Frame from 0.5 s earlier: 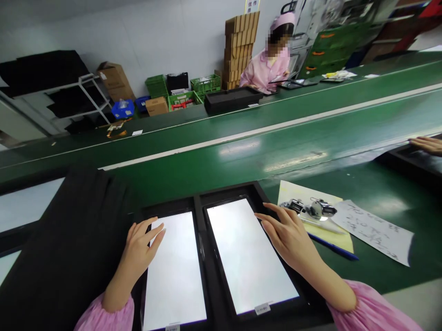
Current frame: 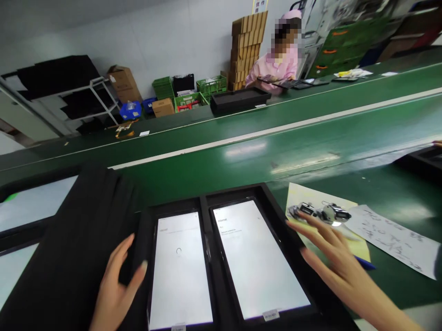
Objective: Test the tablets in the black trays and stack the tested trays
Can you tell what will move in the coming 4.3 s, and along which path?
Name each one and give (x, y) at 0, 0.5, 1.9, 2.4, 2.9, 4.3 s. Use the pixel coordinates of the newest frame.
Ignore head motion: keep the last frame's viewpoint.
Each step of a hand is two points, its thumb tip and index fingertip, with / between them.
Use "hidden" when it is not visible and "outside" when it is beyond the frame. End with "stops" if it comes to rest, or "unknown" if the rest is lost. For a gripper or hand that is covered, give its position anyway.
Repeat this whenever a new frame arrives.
black foam tray with two tablets: (215, 264) (206, 203) (222, 168) stops
clear protective screen film: hidden (259, 259) (249, 257) (244, 265) (240, 274) (230, 194)
left hand: (144, 266)/(135, 240) (138, 237)/(131, 227) (234, 254)/(222, 220) unknown
right hand: (299, 258)/(284, 231) (274, 222)/(274, 204) (268, 248)/(265, 253) unknown

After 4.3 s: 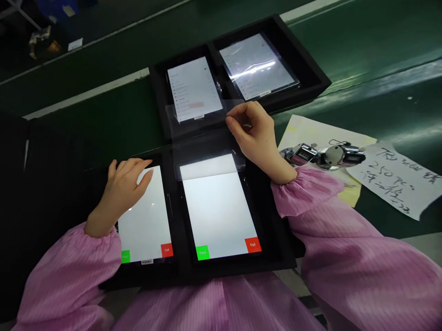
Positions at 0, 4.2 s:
clear protective screen film: (204, 138) (236, 199)
clear protective screen film: (144, 216) (102, 171)
left hand: (149, 172)/(152, 165) (26, 195)/(26, 199)
right hand: (229, 120)/(228, 121) (169, 196)/(164, 177)

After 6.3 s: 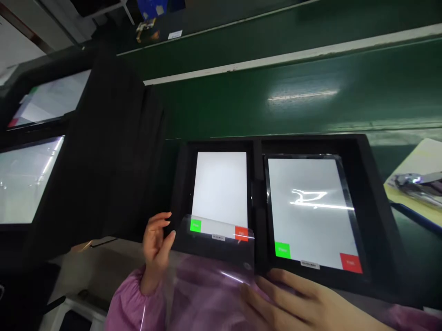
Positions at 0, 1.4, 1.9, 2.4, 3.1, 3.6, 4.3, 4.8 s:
clear protective screen film: (211, 262) (217, 236) (221, 232) (218, 221) (221, 199) stops
left hand: (172, 229)/(166, 225) (179, 240)/(187, 240) (182, 233)/(191, 233) (189, 219)/(198, 222) (191, 199)/(197, 186) (194, 222)/(195, 205) (195, 214)/(192, 188) (211, 150)/(209, 148)

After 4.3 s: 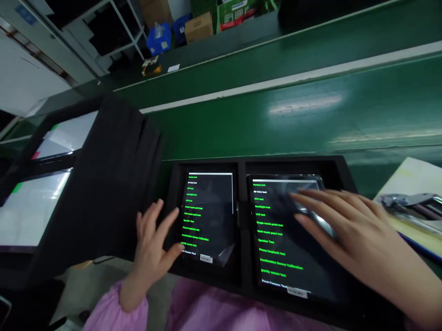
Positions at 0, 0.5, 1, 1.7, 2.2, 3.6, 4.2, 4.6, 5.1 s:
left hand: (181, 234)/(179, 209) (200, 172)/(201, 169) (202, 173)/(205, 173) (200, 172)/(204, 172) (199, 172)/(203, 175) (172, 258)/(183, 247) (194, 187)/(199, 185) stops
right hand: (300, 216)/(286, 190) (259, 179)/(263, 178) (261, 180)/(262, 177) (261, 178)/(262, 176) (259, 176)/(266, 177) (312, 274)/(298, 262) (260, 195)/(264, 198) (268, 190)/(264, 186) (267, 193)/(263, 186)

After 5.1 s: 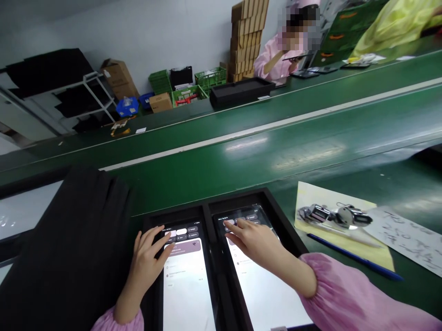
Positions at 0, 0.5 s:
right hand: (229, 231)/(225, 224) (280, 229)/(269, 217)

